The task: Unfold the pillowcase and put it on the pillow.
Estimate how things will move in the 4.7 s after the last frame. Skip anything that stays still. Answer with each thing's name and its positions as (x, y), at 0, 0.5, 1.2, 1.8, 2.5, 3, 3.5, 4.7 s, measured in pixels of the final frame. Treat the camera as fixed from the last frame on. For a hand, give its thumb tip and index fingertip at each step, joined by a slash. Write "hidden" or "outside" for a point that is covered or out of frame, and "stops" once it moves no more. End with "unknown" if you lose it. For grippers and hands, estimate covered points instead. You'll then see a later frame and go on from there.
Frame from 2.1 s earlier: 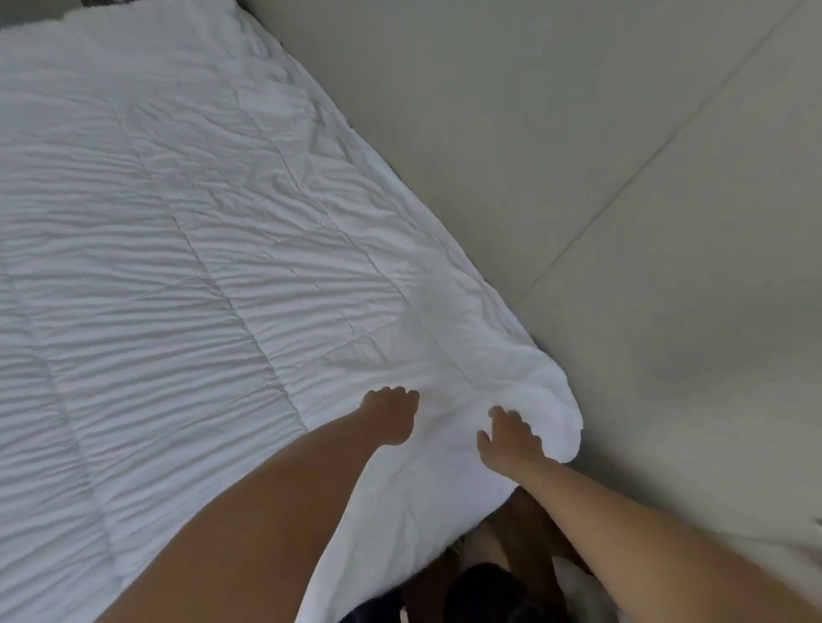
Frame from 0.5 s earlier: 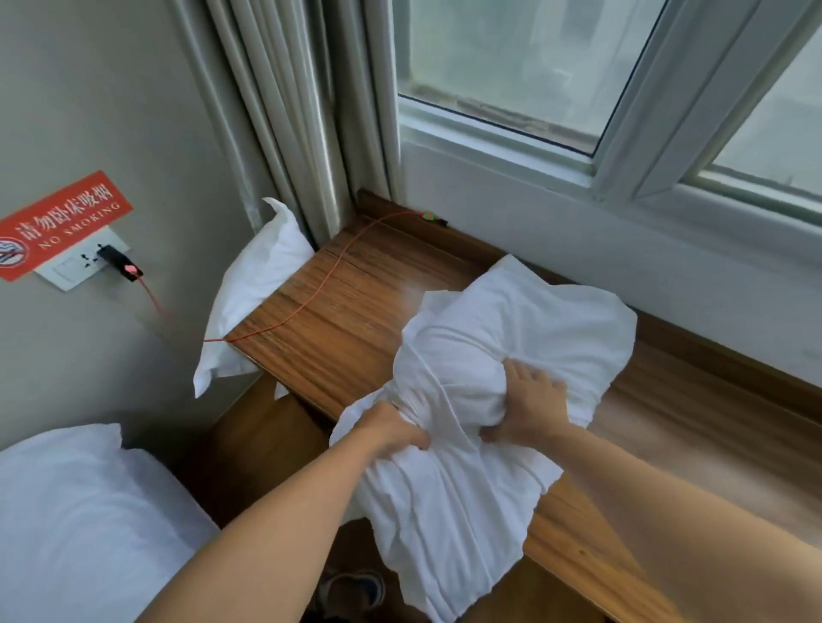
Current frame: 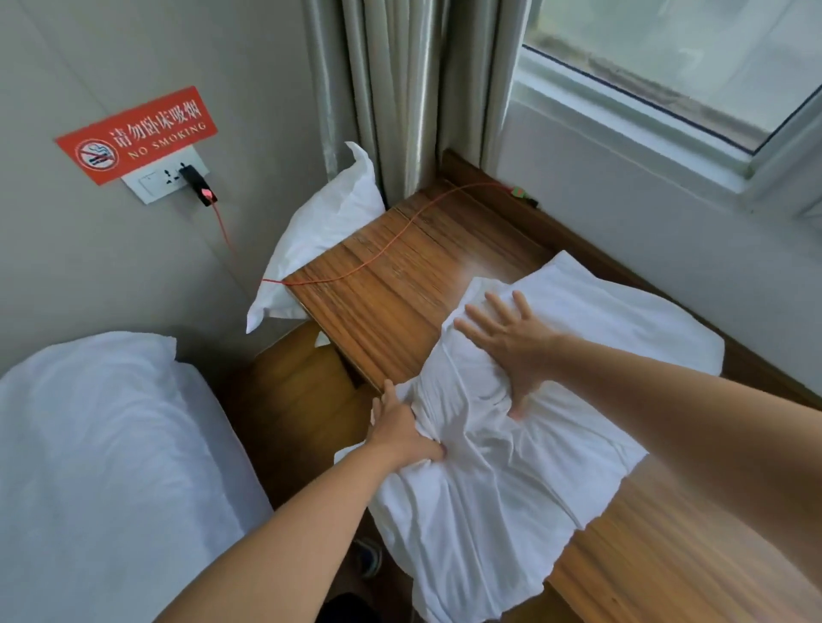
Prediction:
white bed sheet: (514, 424) (507, 441) (55, 438) outside outside outside outside outside
left hand: (449, 452)/(404, 391) (438, 448)/(423, 438) outside outside outside outside unknown
right hand: (509, 421)/(459, 317) (496, 420)/(461, 362) outside outside outside outside unknown

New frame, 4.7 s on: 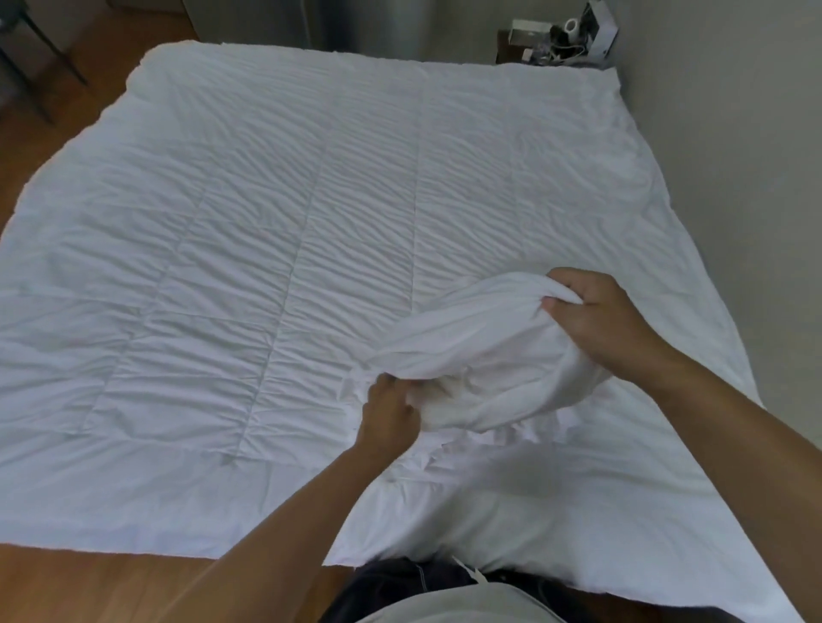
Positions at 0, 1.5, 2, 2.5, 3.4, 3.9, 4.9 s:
white bed sheet: (488, 360) (306, 33) (354, 199) (383, 240) (407, 94) (444, 277) (445, 304)
left hand: (409, 411)/(413, 382) outside (374, 31)/outside (383, 68)/(383, 112) outside (433, 346)/(421, 296) (546, 465)/(510, 407)
right hand: (545, 295)/(537, 306) outside outside (460, 116)/(489, 79) (816, 0)/outside (577, 224)/(582, 234) (583, 383)/(586, 379)

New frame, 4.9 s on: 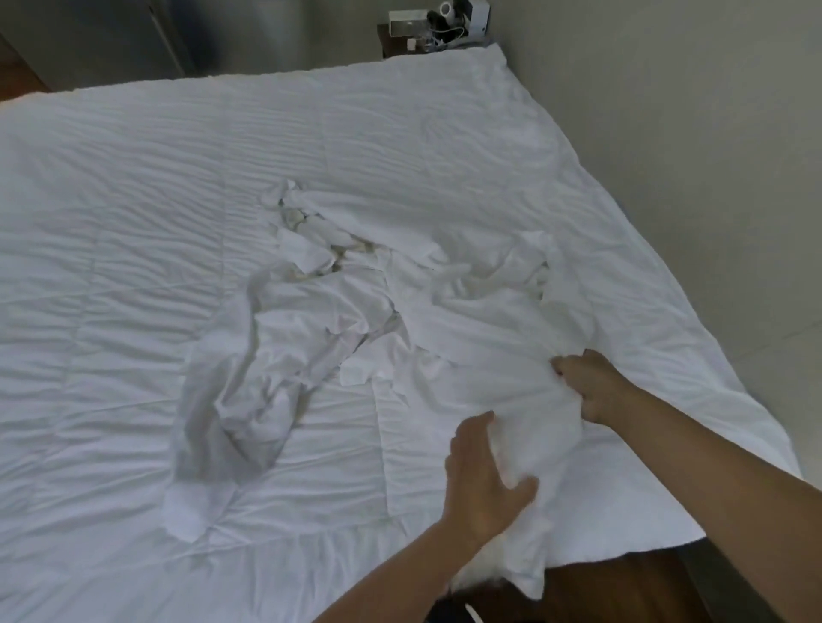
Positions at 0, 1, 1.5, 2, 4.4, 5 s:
white bed sheet: (392, 328) (336, 315) (326, 323) (329, 337) (243, 428) outside
left hand: (538, 471)/(486, 416) (543, 447)/(544, 431) (521, 367)/(509, 343) (409, 613)/(453, 601) (185, 469)/(229, 438) outside
right hand: (550, 372)/(552, 365) (460, 331)/(461, 347) (556, 378)/(526, 352) (556, 523)/(526, 510) outside outside

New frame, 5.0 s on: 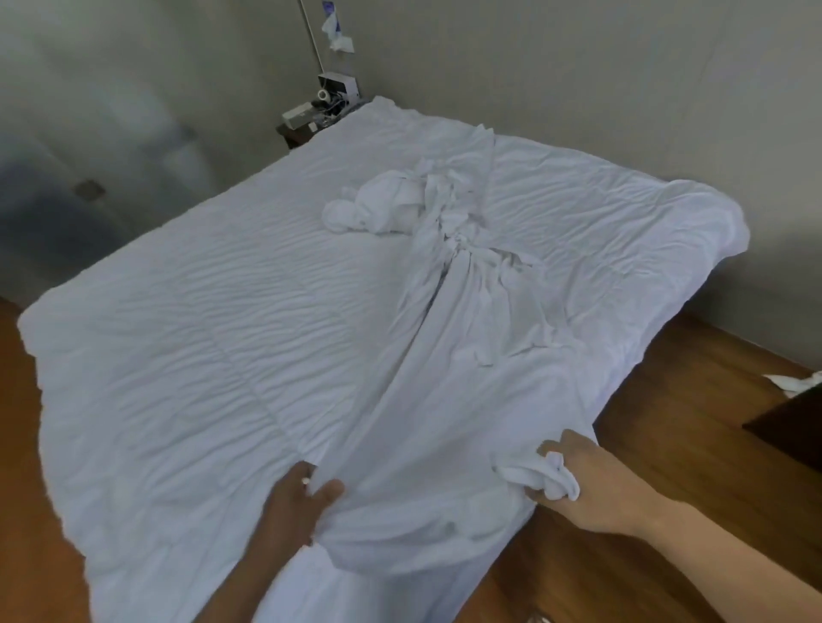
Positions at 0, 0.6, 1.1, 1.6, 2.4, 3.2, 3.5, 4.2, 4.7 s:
white bed sheet: (450, 340) (330, 345) (246, 484) outside (278, 487) (212, 574) (214, 547) (218, 491) (221, 456)
left hand: (337, 487)/(323, 492) (308, 404)/(346, 420) (148, 517)/(163, 507) (34, 584)/(55, 586) (206, 549)/(213, 535) (160, 587)/(181, 575) unknown
right hand: (530, 476)/(561, 490) (390, 539)/(379, 560) outside outside outside outside unknown

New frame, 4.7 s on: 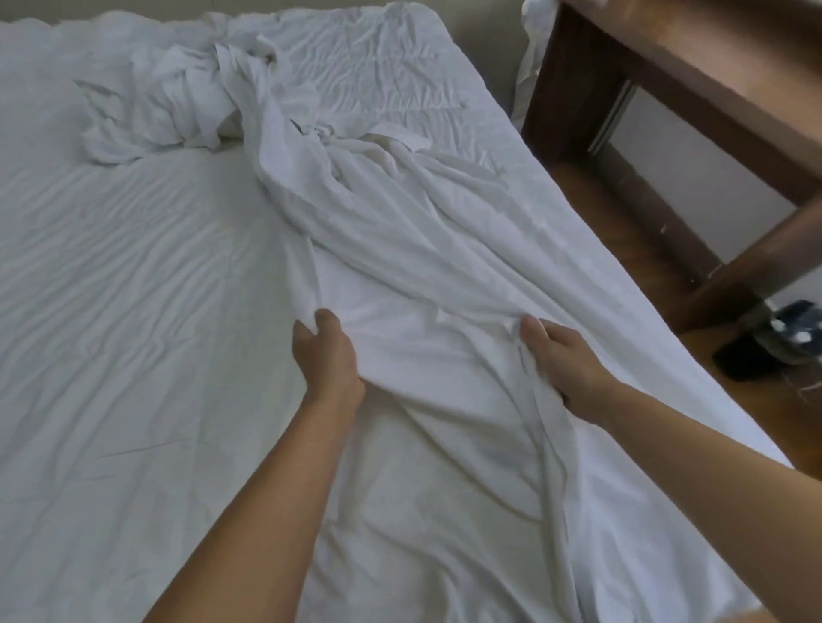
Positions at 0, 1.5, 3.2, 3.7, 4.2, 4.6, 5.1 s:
white bed sheet: (411, 295) (238, 382) hidden hidden hidden outside outside
left hand: (323, 313)/(313, 308) outside/(24, 555) unknown
right hand: (525, 316)/(514, 349) (295, 425)/(286, 457) unknown

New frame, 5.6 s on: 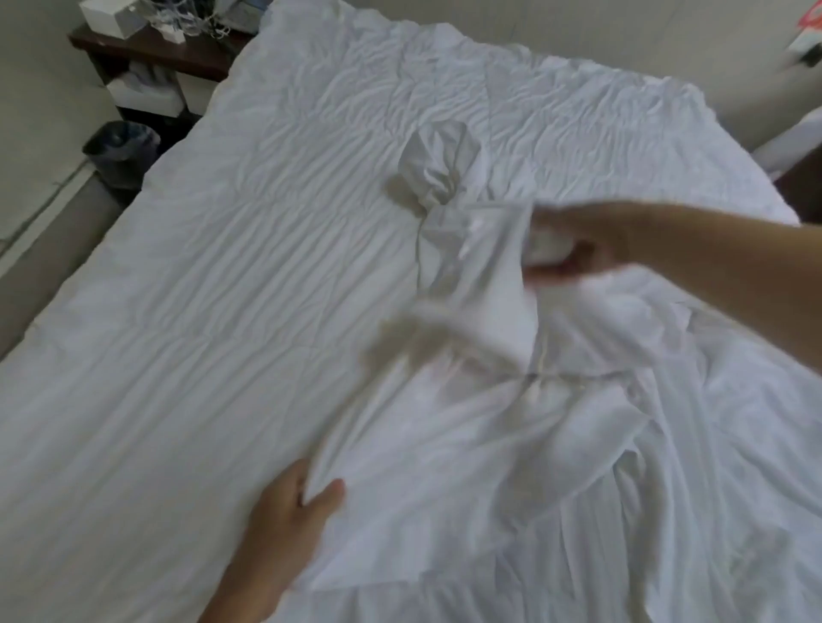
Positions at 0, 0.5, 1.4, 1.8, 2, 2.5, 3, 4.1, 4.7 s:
white bed sheet: (539, 385) (421, 391) (141, 565) (211, 537) (300, 518) (492, 522) (601, 576) outside (732, 609)
left hand: (350, 483)/(334, 489) outside outside outside outside outside outside outside outside
right hand: (527, 214)/(525, 237) (303, 464)/(329, 432) outside outside outside outside outside outside outside

